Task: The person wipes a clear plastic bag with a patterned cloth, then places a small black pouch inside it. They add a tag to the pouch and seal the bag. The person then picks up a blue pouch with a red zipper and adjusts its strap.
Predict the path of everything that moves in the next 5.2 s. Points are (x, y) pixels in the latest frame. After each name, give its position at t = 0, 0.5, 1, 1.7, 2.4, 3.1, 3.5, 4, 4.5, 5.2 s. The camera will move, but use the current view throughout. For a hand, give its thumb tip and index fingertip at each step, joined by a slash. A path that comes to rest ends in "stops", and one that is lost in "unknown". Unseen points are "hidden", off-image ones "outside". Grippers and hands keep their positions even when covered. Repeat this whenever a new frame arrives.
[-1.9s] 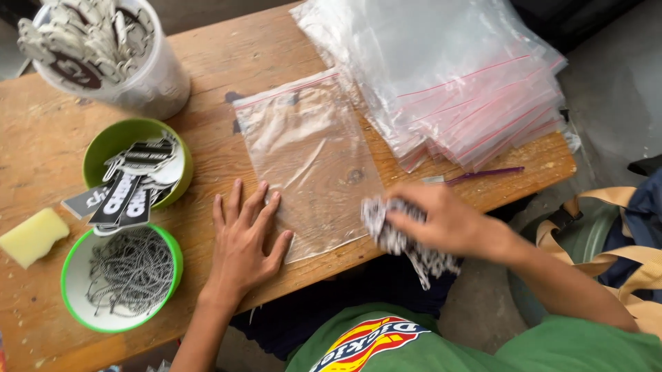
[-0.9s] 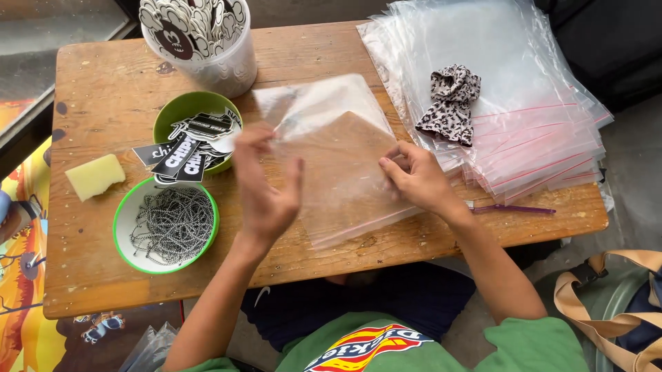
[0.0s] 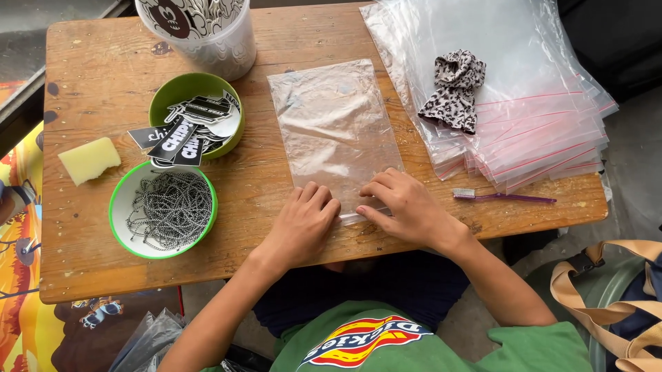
clear zip plastic bag: (337, 139) (334, 139) (332, 138) (301, 121) (301, 121) (301, 121) (301, 121) (301, 121) (301, 121) (330, 139)
black pouch with tan zippers and skull tag: hidden hidden hidden outside outside (633, 193) (374, 126) (350, 121) (330, 127) (415, 155)
left hand: (335, 215)/(329, 216) (340, 207)/(335, 208) (301, 209)/(296, 192) (589, 268)/(589, 235) outside (519, 197)/(514, 143) (342, 97)/(331, 88) (342, 127)/(324, 113) (344, 139)/(333, 127) (349, 202)/(344, 176)
right hand: (360, 208)/(362, 198) (358, 211)/(363, 203) (399, 182)/(401, 169) outside outside (564, 281)/(601, 255) (407, 146)/(396, 123) (380, 137)/(380, 108) (330, 203)/(365, 118) (444, 176)/(436, 143)

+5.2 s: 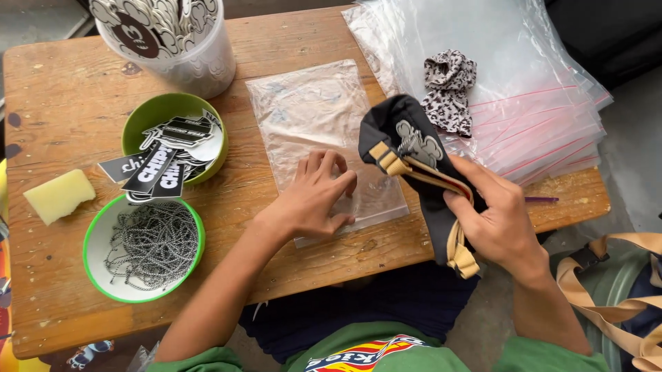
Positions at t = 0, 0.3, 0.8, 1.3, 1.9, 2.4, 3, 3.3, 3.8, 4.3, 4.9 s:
clear zip plastic bag: (324, 151) (315, 129) (313, 127) (318, 127) (321, 127) (318, 122) (304, 112) (306, 117) (320, 112) (318, 107) (324, 125)
black pouch with tan zippers and skull tag: (424, 178) (433, 200) (442, 218) (437, 234) (426, 217) (373, 183) (355, 167) (352, 171) (339, 157) (331, 128) (327, 110)
left hand: (352, 222)/(344, 195) (364, 187)/(355, 177) (362, 216)/(352, 197) (354, 200)/(349, 199) (362, 184)/(356, 187) (360, 173)/(356, 176) (345, 163)/(336, 162) (326, 202)/(304, 149) (354, 235)/(310, 141) (325, 210)/(304, 133) (308, 193)/(302, 161)
right hand: (452, 192)/(442, 158) (459, 216)/(451, 186) (467, 234)/(461, 201) (461, 245)/(448, 216) (445, 230)/(435, 202) (382, 200)/(384, 167) (383, 155)/(402, 150) (386, 162)/(382, 130) (367, 183)/(376, 123) (380, 198)/(370, 123) (376, 177)/(378, 162)

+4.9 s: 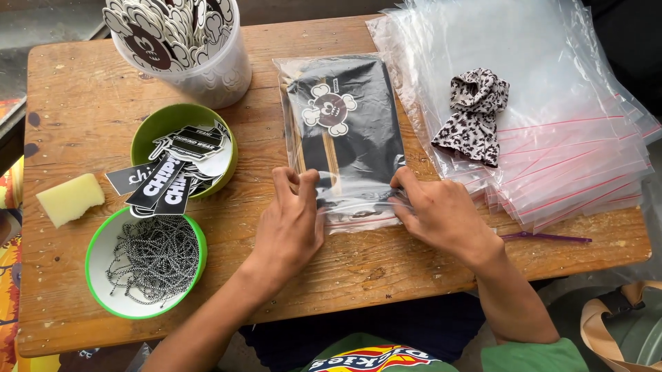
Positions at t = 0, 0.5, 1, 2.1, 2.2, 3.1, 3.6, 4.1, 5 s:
bunch of black CHIP stickers: (155, 181) (155, 181) (155, 181) (155, 181) (155, 181) (155, 181) (156, 134) (155, 136) (161, 185)
left hand: (319, 216)/(315, 184) (306, 237)/(318, 217) (313, 243)/(324, 225) (342, 219)/(336, 173) (311, 236)/(308, 200) (147, 231)/(140, 204) (133, 205)/(156, 151) (129, 202)/(157, 153) (310, 261)/(305, 232)
right hand: (391, 205)/(395, 189) (395, 233)/(398, 203) (383, 226)/(400, 208) (348, 196)/(354, 155) (329, 193)/(333, 163) (201, 204)/(201, 202) (198, 208)/(193, 192) (197, 208)/(198, 183) (358, 181)/(356, 182)

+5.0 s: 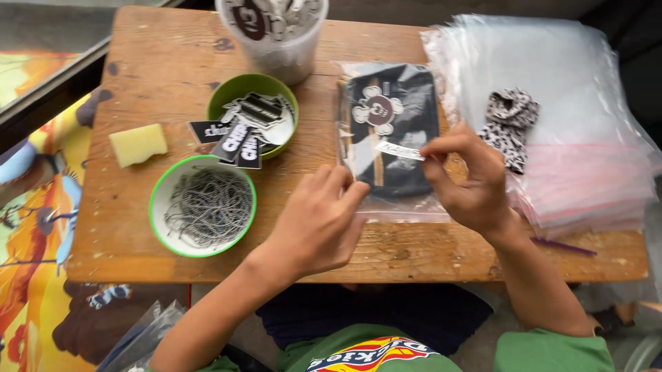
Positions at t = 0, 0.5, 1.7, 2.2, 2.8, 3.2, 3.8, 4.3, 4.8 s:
small white NAWRI tag: (399, 151) (425, 233) (380, 139) stops
left hand: (361, 221)/(362, 194) (395, 185)/(403, 188) (370, 207)/(396, 184) (372, 207)/(395, 187) stops
right hand: (418, 154)/(419, 153) (445, 282)/(439, 247) (451, 216)/(448, 199) (455, 197)/(458, 202) (456, 198)/(455, 201) (450, 197)/(452, 202) (454, 197)/(451, 206) stops

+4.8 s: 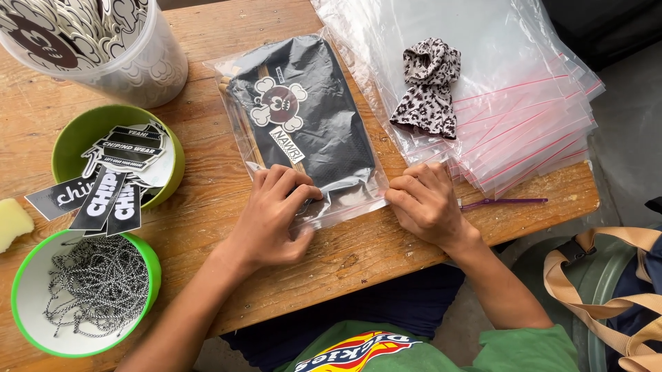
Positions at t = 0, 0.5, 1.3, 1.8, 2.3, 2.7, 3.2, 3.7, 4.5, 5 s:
right hand: (390, 186)/(389, 198) (375, 191)/(377, 200) (369, 194)/(371, 201) (369, 194)/(372, 203) (369, 199)/(368, 205) (358, 191)/(365, 200) (360, 198)/(361, 205) (355, 196)/(358, 202) (348, 201)/(350, 204) (350, 198)/(348, 203)

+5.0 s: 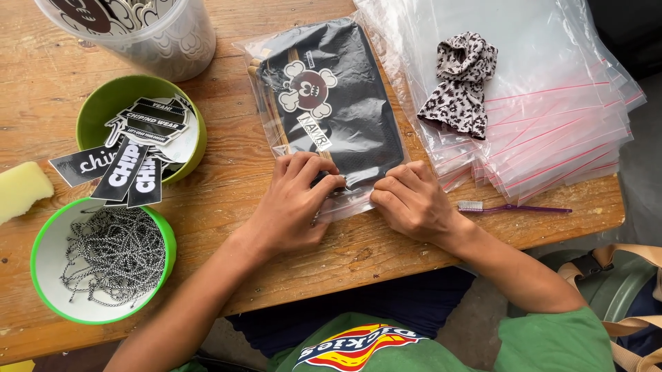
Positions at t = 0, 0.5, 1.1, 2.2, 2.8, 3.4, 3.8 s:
left hand: (324, 203)/(340, 186) (325, 215)/(344, 187) (325, 220)/(346, 188) (321, 220)/(342, 183) (322, 236)/(346, 182) (315, 212)/(339, 178) (308, 211)/(337, 179)
right hand: (373, 191)/(370, 196) (363, 196)/(367, 197) (358, 197)/(362, 199) (347, 196)/(356, 201) (353, 196)/(355, 201) (350, 198)/(346, 202) (343, 195)/(349, 199)

